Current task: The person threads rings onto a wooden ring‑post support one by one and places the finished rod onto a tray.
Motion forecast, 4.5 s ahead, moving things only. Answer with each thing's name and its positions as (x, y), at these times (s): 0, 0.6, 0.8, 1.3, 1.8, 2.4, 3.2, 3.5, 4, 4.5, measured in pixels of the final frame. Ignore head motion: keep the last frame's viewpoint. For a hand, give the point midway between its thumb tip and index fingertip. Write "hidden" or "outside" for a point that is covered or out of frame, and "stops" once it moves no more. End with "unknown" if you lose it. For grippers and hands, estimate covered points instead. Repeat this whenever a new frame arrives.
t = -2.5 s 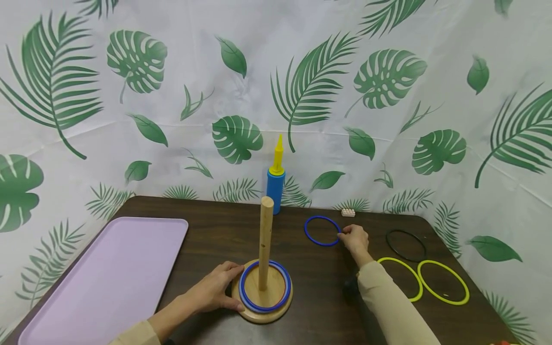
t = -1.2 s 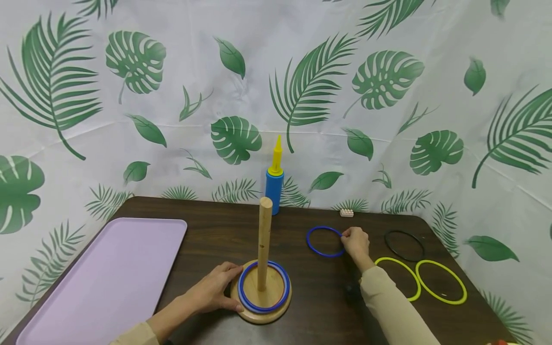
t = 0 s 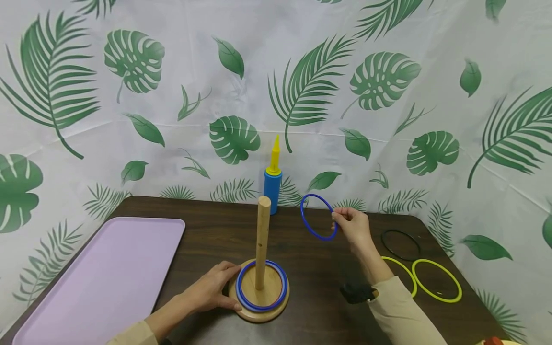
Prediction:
blue plastic ring: (319, 217) (313, 204) (309, 202) (294, 204) (271, 210) (262, 228) (263, 266) (261, 272) (261, 278) (261, 281)
right hand: (335, 213) (327, 198) (323, 194) (307, 192) (288, 195) (280, 212) (279, 249) (278, 253) (278, 258) (278, 259)

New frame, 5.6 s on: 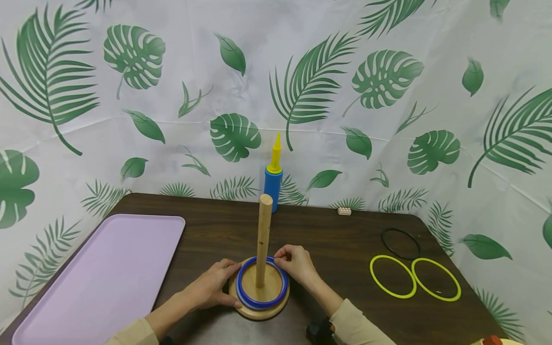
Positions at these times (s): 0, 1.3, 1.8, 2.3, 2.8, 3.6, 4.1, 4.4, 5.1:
right hand: (278, 260) (326, 254) (359, 258) (387, 264) (410, 273) (417, 284) stops

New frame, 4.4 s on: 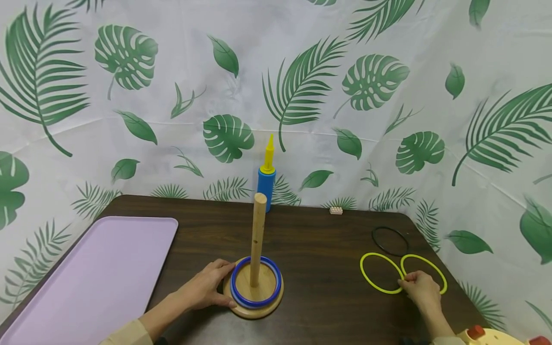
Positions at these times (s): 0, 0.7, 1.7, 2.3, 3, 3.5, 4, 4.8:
yellow plastic ring: (382, 273) (379, 279) (359, 243) (347, 221) (314, 208) (280, 208) (259, 215) (254, 237)
right hand: (405, 280) (403, 280) (379, 241) (365, 215) (333, 197) (301, 195) (282, 199) (276, 222)

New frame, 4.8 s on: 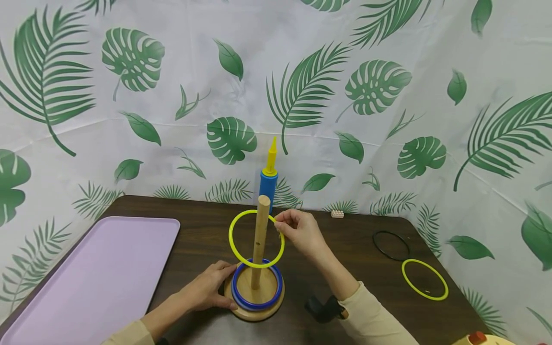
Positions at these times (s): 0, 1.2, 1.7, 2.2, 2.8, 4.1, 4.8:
yellow plastic ring: (256, 239) (260, 277) (259, 279) stops
right hand: (278, 224) (278, 257) (276, 259) (277, 259) (277, 261) (371, 245) (419, 255)

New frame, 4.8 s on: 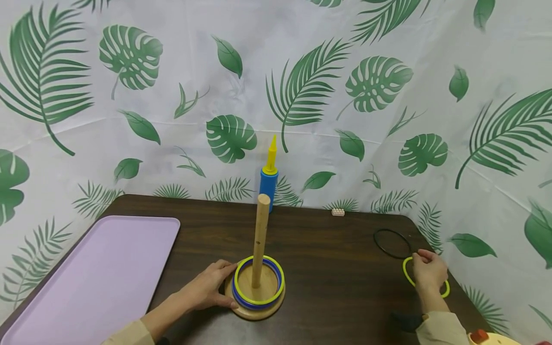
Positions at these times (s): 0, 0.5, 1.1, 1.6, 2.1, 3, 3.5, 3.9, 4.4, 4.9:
yellow plastic ring: (426, 277) (426, 277) (427, 277) (427, 277) hidden hidden (386, 251) (360, 222) (328, 208) (287, 207)
right hand: (420, 253) (442, 269) (452, 285) (451, 291) unknown

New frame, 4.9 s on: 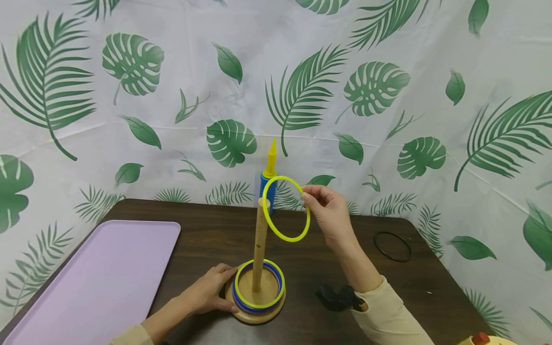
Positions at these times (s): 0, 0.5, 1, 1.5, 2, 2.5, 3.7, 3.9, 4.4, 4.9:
yellow plastic ring: (286, 209) (265, 220) (261, 236) (263, 269) (261, 280) stops
right hand: (304, 193) (283, 201) (279, 218) (279, 249) (277, 259) stops

